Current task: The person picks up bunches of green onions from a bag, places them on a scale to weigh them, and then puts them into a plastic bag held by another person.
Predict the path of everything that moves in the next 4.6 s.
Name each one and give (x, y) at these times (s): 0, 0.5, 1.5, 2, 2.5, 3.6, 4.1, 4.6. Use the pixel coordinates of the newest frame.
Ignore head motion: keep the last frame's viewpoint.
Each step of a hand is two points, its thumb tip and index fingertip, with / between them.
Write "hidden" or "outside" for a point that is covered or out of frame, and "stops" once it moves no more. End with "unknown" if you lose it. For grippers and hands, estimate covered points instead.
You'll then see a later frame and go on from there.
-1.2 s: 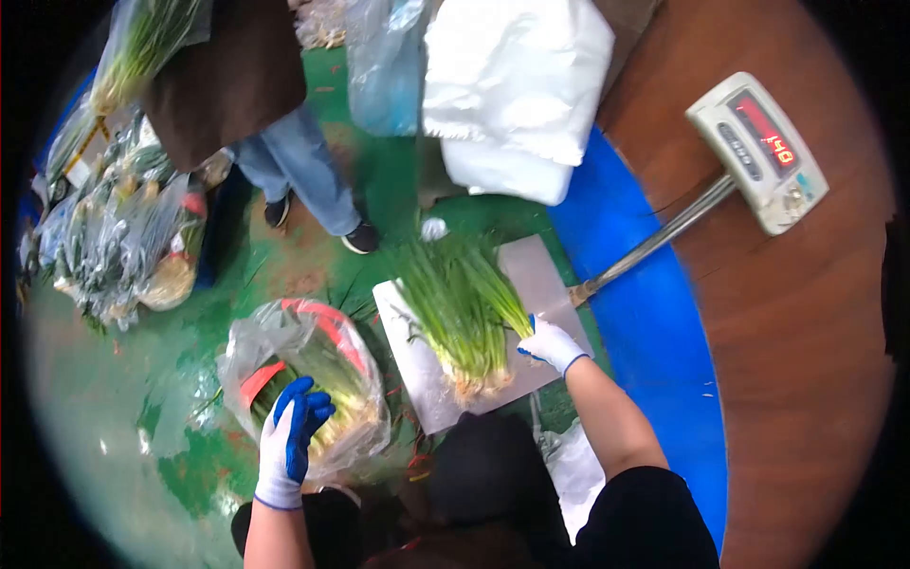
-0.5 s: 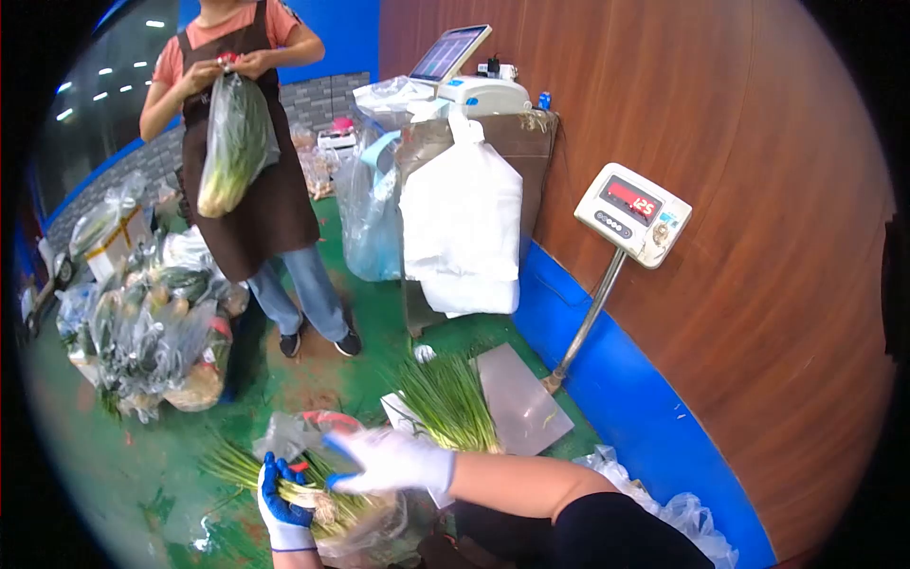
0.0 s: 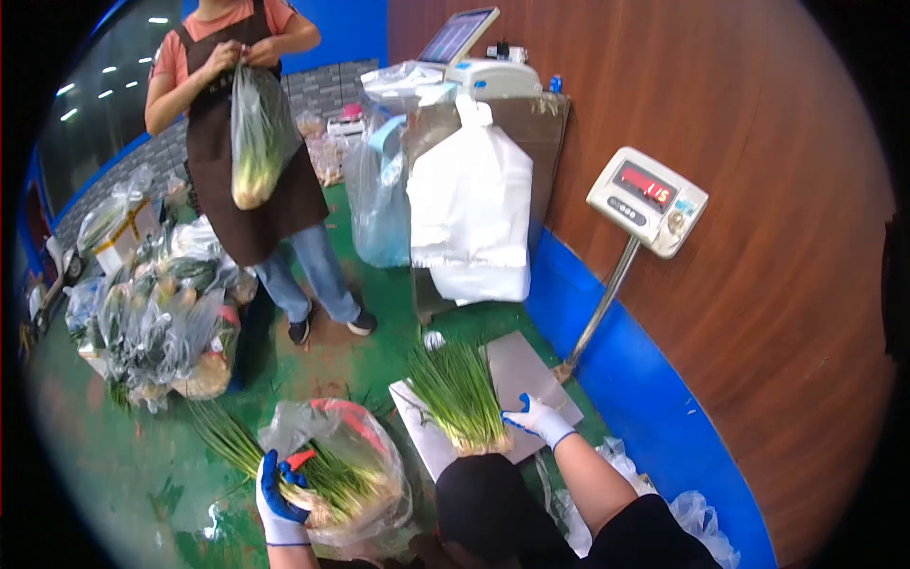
small bunch of green onions: (266, 467) (279, 453) (316, 516) (315, 480) hidden hidden hidden hidden
large bunch of green onions: (464, 403) (464, 403) (459, 395) (485, 390) (450, 347) (442, 311) (450, 338) (481, 338)
left hand: (268, 458)/(271, 455) (286, 449)/(291, 442) (331, 534)/(334, 537) (336, 472)/(306, 477) (212, 487)/(212, 473) (230, 493)/(245, 476) (241, 497)/(252, 490) (231, 494)/(256, 477)
right hand: (501, 416)/(525, 397) (483, 423)/(520, 403) (486, 415)/(485, 374) (487, 408)/(491, 397) (427, 349)/(436, 335) (414, 292)/(417, 279) (406, 329)/(412, 310) (496, 313)/(474, 305)

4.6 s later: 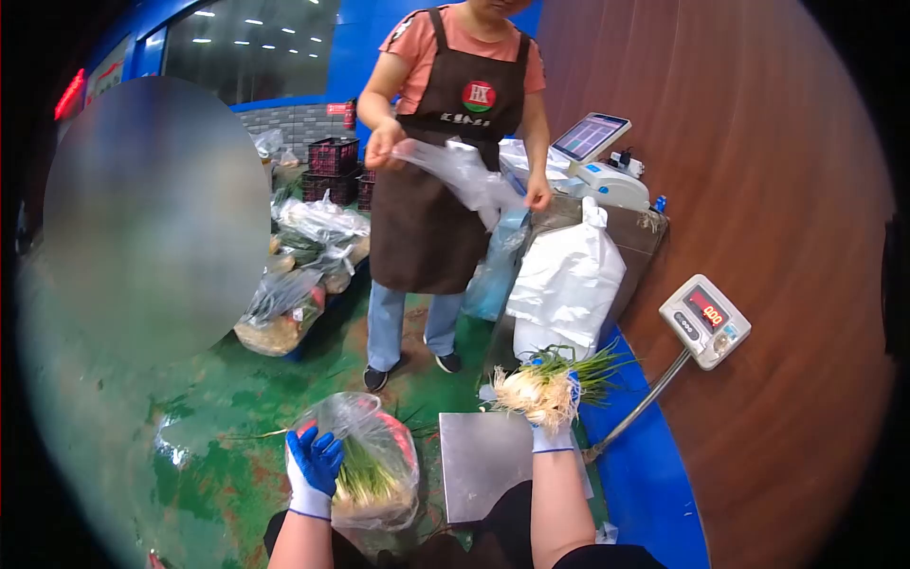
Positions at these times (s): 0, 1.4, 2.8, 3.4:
large bunch of green onions: (553, 387) (447, 329) hidden hidden
clear and red plastic bag of green onions: (361, 461) (361, 461) (343, 444) (199, 396)
left hand: (288, 432)/(314, 429) (280, 434)/(310, 428) (335, 414)/(334, 417) (145, 321)/(156, 333)
right hand: (570, 373)/(556, 362) (419, 345)/(423, 343) (401, 483)/(394, 482) (262, 279)/(259, 290)

